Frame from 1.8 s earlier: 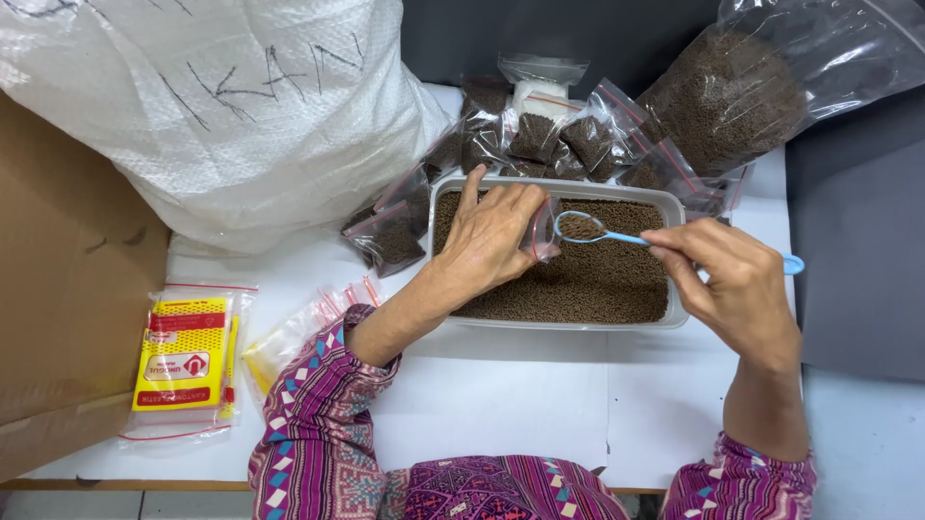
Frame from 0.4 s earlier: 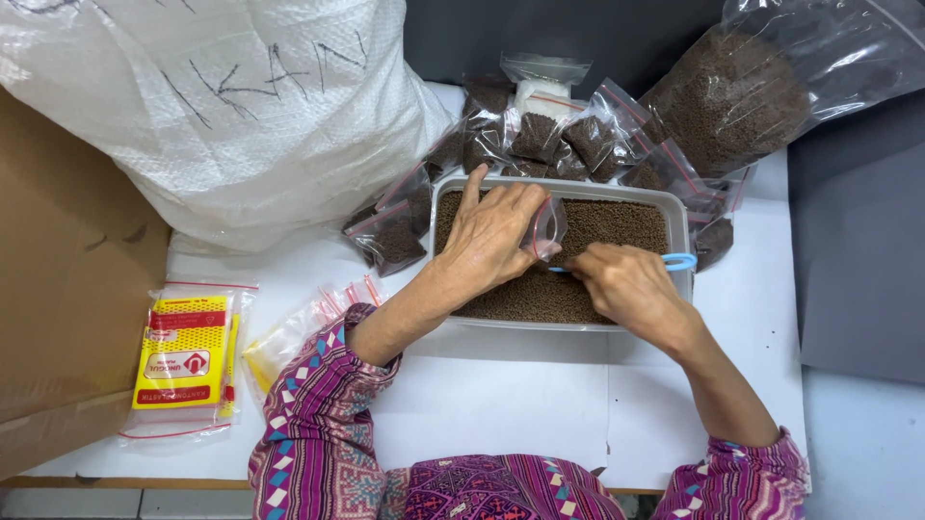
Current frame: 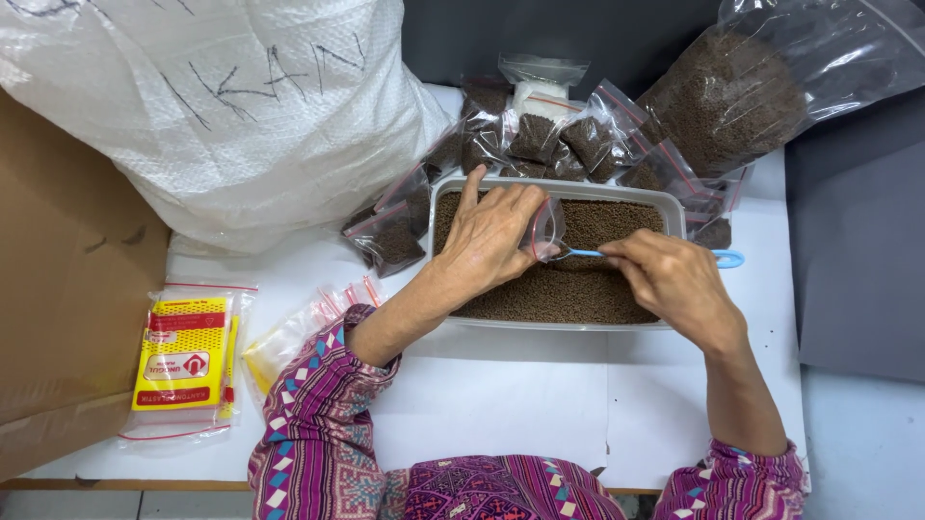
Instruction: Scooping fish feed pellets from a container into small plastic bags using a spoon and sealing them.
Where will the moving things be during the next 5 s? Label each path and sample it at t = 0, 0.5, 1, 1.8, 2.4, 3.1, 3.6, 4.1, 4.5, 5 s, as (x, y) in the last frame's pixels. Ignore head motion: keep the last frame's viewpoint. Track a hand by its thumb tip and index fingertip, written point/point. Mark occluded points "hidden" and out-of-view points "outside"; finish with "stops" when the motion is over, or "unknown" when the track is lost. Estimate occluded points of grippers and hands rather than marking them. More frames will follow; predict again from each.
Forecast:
light blue plastic spoon: (629, 256) (668, 244) (658, 244) (584, 275) (636, 249) (665, 243) (626, 240) (623, 238) (673, 238) (598, 269)
right hand: (618, 257)/(605, 255) (654, 246)/(643, 237) (638, 243)/(630, 237) (557, 283)/(550, 287) (623, 248)/(612, 247) (655, 245)/(645, 233) (609, 242)/(599, 235) (607, 232)/(597, 230) (656, 237)/(646, 233) (578, 275)/(568, 274)

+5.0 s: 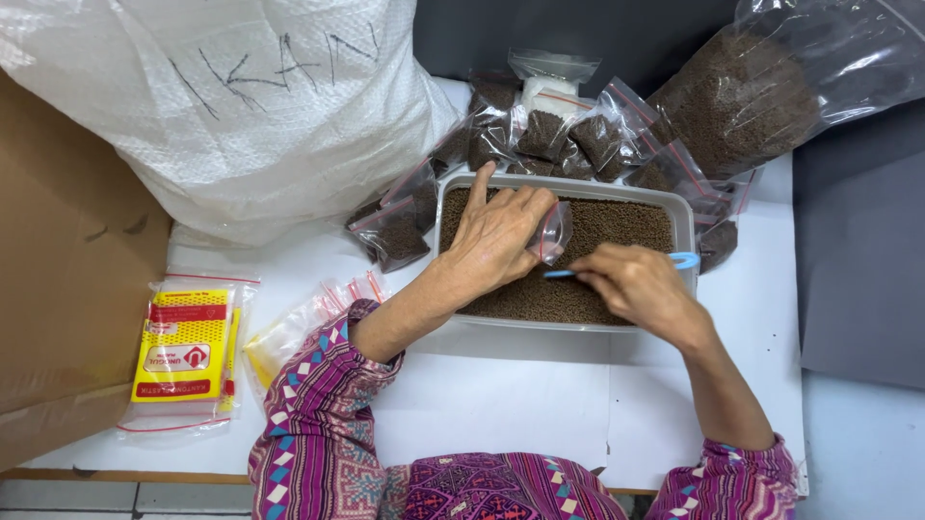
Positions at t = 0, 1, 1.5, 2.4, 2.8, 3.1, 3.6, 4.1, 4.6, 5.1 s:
light blue plastic spoon: (607, 269) (676, 247) (629, 245) (673, 242) (601, 270) (614, 261) (659, 248) (666, 249) (612, 245) (651, 239)
right hand: (586, 275)/(576, 274) (667, 248)/(656, 238) (613, 241)/(603, 237) (655, 239)/(644, 234) (580, 278)/(570, 277) (597, 262)/(588, 261) (647, 248)/(637, 238) (657, 249)/(646, 239) (592, 242)/(581, 241) (632, 236)/(622, 231)

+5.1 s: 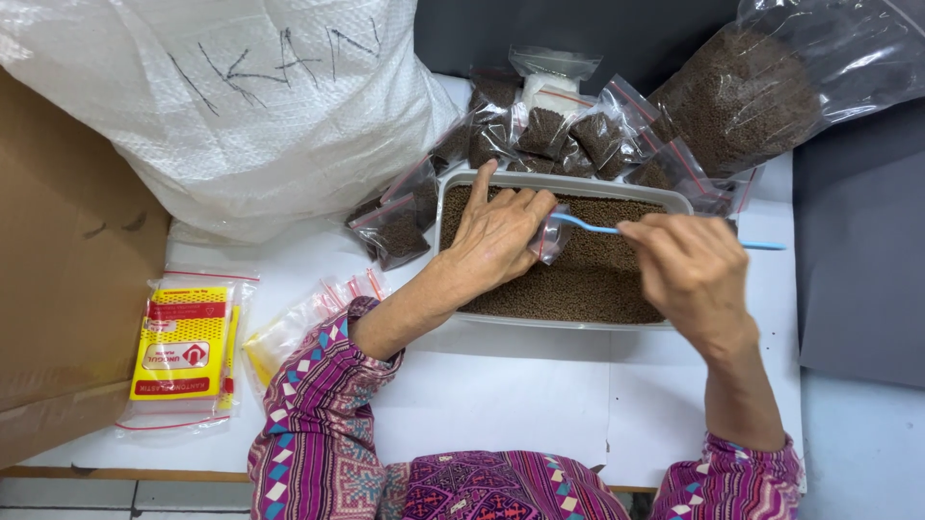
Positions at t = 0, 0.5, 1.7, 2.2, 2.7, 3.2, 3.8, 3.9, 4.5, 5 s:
light blue plastic spoon: (653, 235) (626, 254) (672, 245) (628, 238) (651, 239) (617, 274) (672, 248) (682, 245) (674, 258) (646, 268)
left hand: (538, 247)/(547, 213) (540, 250)/(548, 214) (552, 240)/(545, 214) (554, 235)/(545, 217) (541, 248)/(549, 215) (546, 251)/(547, 217) (554, 249)/(544, 218) (552, 249)/(545, 218) (560, 261)/(561, 224) (575, 262)/(579, 204)
right hand: (635, 232)/(625, 228) (608, 256)/(600, 258) (660, 245)/(649, 236) (607, 240)/(598, 230) (627, 238)/(619, 234) (591, 279)/(582, 280) (659, 251)/(649, 239) (671, 248)/(660, 236) (636, 258)/(619, 244) (629, 258)/(625, 249)

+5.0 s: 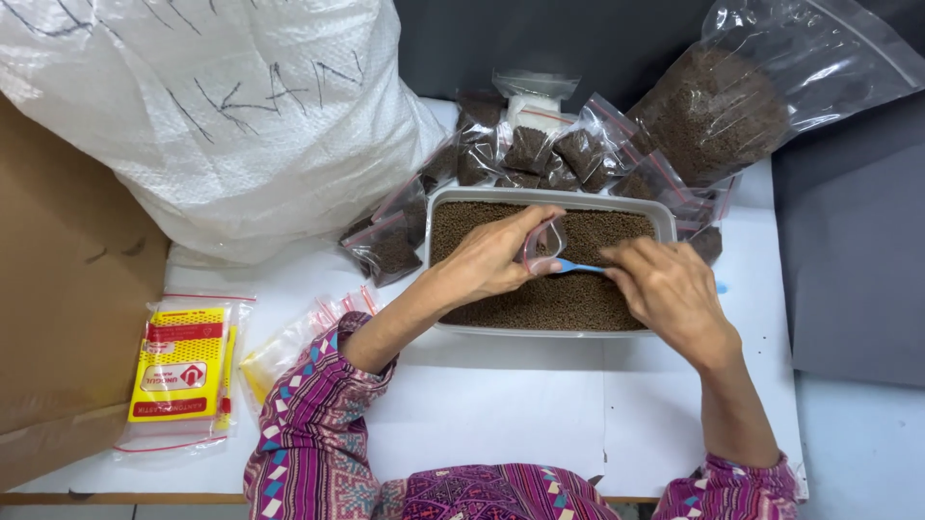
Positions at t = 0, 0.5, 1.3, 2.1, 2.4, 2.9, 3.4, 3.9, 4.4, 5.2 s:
small clear zip bag: (539, 251) (532, 262) (527, 207) (512, 186) (520, 172) (524, 194) (526, 212) (544, 181) (530, 197) (525, 207)
left hand: (556, 271)/(558, 216) (564, 282)/(562, 183) (525, 207)/(533, 195) (509, 178)/(520, 157) (527, 198)/(516, 156) (513, 181)/(518, 179) (525, 195)/(522, 198) (544, 220)/(531, 168) (512, 182)/(534, 171) (526, 196)/(523, 190)
right hand: (608, 265)/(605, 257) (564, 239)/(553, 232) (568, 143)/(549, 142) (526, 207)/(526, 196) (533, 183)/(538, 177) (544, 181)/(541, 178) (530, 199)/(534, 200) (553, 168)/(551, 163) (561, 160)/(561, 138) (544, 190)/(547, 186)

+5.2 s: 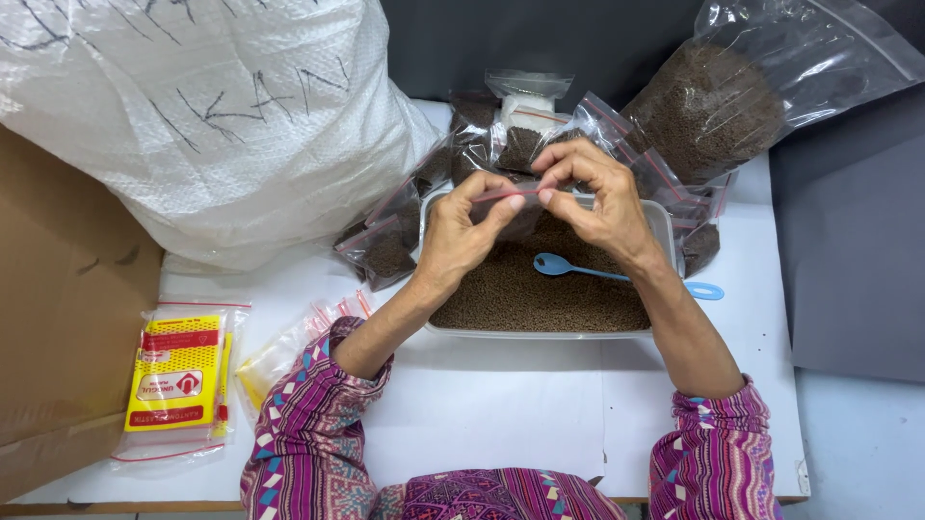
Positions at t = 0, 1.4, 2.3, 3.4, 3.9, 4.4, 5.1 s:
right hand: (536, 193)/(540, 189) (525, 219)/(519, 197) (513, 226)/(516, 214) (512, 225)/(524, 218) (513, 223)/(515, 217) (524, 210)/(517, 196) (536, 196)/(539, 195)

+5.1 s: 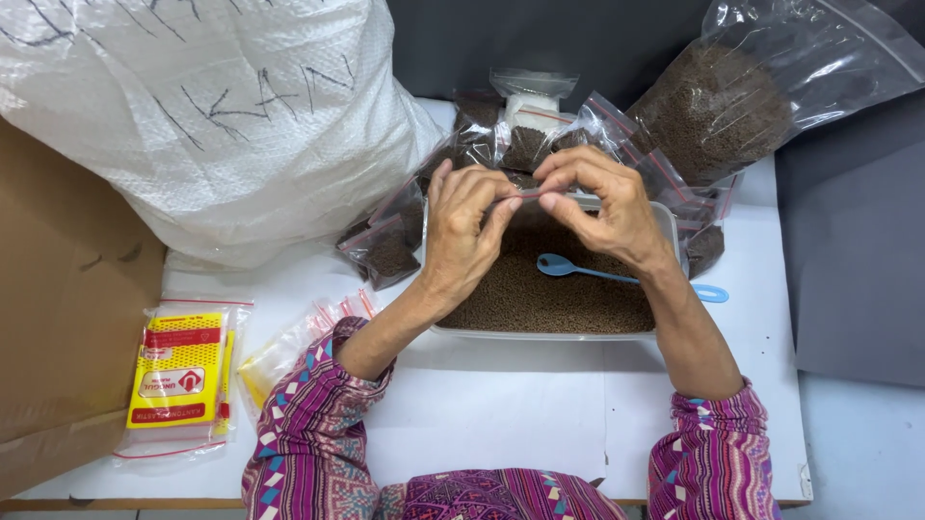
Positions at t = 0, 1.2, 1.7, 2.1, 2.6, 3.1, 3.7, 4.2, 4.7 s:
small clear zip bag: (525, 207) (525, 210) (527, 216) (531, 211) (533, 217) (534, 219) (536, 203) (525, 211) (527, 231)
left hand: (517, 200)/(518, 198) (517, 196)/(518, 192) (527, 205)/(527, 201) (534, 221)/(529, 198) (531, 220)/(528, 206) (529, 223)/(532, 211) (529, 215)/(529, 197) (528, 199)/(526, 182) (532, 210)/(530, 212)
right hand: (541, 197)/(544, 196) (543, 196)/(546, 198) (536, 199)/(533, 205) (546, 187)/(541, 196) (540, 189)/(539, 190) (536, 193)/(534, 192) (561, 167)/(558, 144) (542, 186)/(534, 185) (536, 214)/(540, 220)

